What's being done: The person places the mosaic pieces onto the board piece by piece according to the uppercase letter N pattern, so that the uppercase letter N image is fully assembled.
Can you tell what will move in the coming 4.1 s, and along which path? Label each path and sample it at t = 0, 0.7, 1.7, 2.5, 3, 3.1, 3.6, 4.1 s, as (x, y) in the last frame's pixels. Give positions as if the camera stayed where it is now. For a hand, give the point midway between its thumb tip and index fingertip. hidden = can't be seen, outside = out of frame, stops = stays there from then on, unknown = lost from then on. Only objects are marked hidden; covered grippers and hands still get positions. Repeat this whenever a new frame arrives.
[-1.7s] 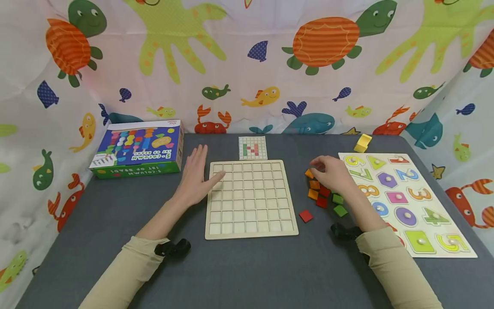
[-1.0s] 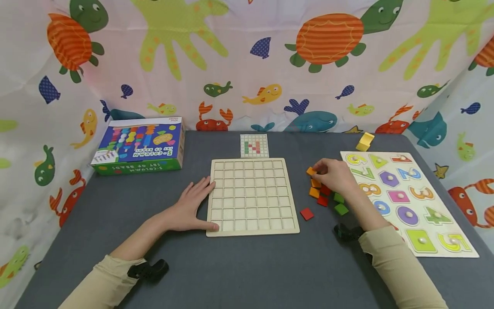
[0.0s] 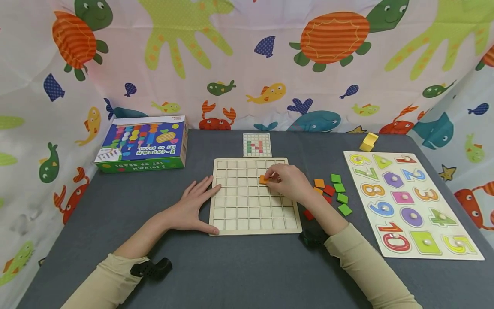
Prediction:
orange square tile: (319, 183) hidden (315, 180) (264, 190) stops
right hand: (267, 182) (293, 176) (317, 181) (268, 192) (270, 190) (278, 189) (312, 190) (316, 191)

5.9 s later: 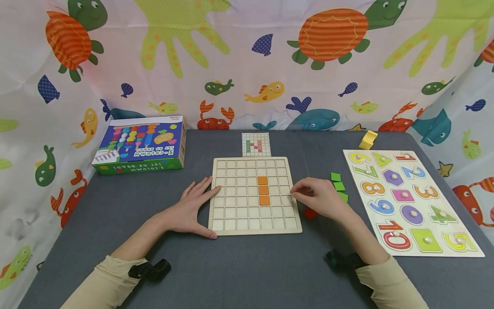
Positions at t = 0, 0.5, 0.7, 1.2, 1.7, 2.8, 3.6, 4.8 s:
red square tile: (310, 214) (309, 213) (309, 213) (309, 210) (277, 210) (265, 211) stops
red square tile: (326, 199) (326, 199) (326, 199) (326, 199) (326, 199) (326, 199) (325, 199) (255, 201)
right hand: (293, 195) (310, 213) (311, 213) (311, 211) (281, 212) (272, 210) (325, 200) (257, 202)

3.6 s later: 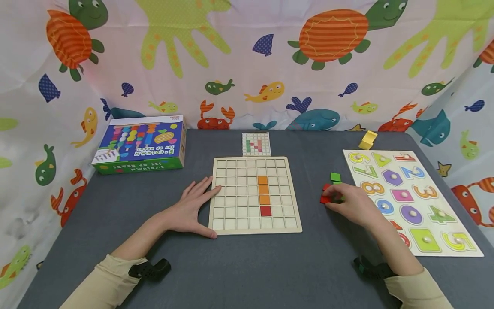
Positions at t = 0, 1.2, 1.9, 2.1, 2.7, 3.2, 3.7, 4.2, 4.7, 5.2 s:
red square tile: (325, 199) (255, 201) stops
red square tile: (326, 186) (326, 186) (326, 186) (326, 186) (328, 188) (319, 190) (294, 187) (252, 191) (241, 190) (242, 191)
right hand: (325, 200) (257, 202) (268, 197) (287, 193) (327, 188) (317, 188) (292, 186) (252, 191) (241, 190) (259, 186)

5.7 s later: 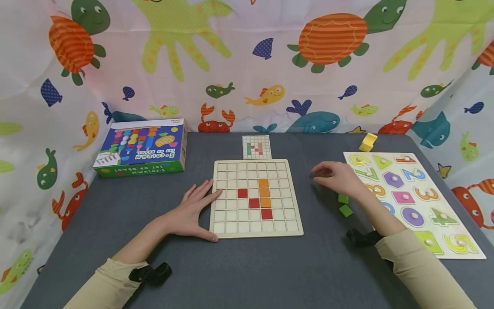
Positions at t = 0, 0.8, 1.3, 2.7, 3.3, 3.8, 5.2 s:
green square tile: (330, 178) (322, 177) (295, 176) (232, 183) stops
green square tile: (339, 188) (339, 188) (339, 188) (339, 188) (339, 188) (339, 188) (321, 188)
right hand: (314, 176) (321, 177) (296, 175) (233, 183) (233, 182) (257, 175) (320, 187)

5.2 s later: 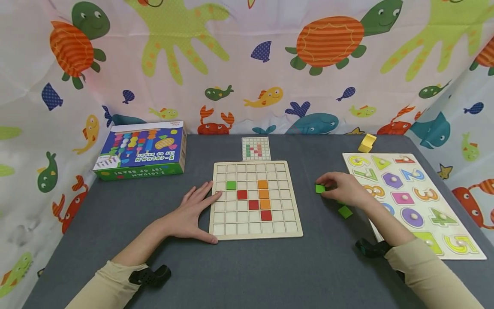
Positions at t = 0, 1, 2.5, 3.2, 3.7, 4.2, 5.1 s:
green square tile: (320, 189) (256, 189) (231, 195) stops
green square tile: (342, 200) (342, 200) (342, 200) (340, 199) (339, 199) (322, 196) (272, 197)
right hand: (319, 188) (256, 190) (260, 195) (318, 192) (333, 198) (320, 195) (273, 197)

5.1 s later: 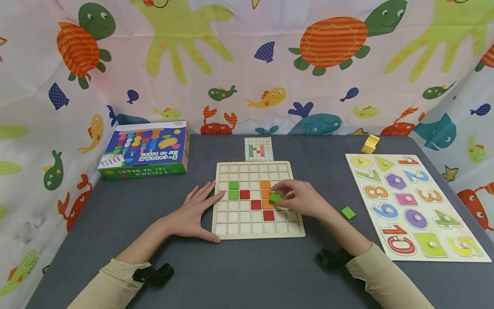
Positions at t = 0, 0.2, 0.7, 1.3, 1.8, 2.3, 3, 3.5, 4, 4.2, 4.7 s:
green square tile: (275, 197) (264, 198) (240, 204) (233, 205) stops
green square tile: (348, 212) (348, 212) (348, 212) (348, 212) (348, 212) (344, 212) (339, 211) (333, 210) (316, 206) (304, 203) (263, 210)
right hand: (275, 197) (264, 199) (241, 204) (234, 205) (255, 200) (310, 199) (338, 211) (331, 209) (317, 206) (305, 203) (268, 210)

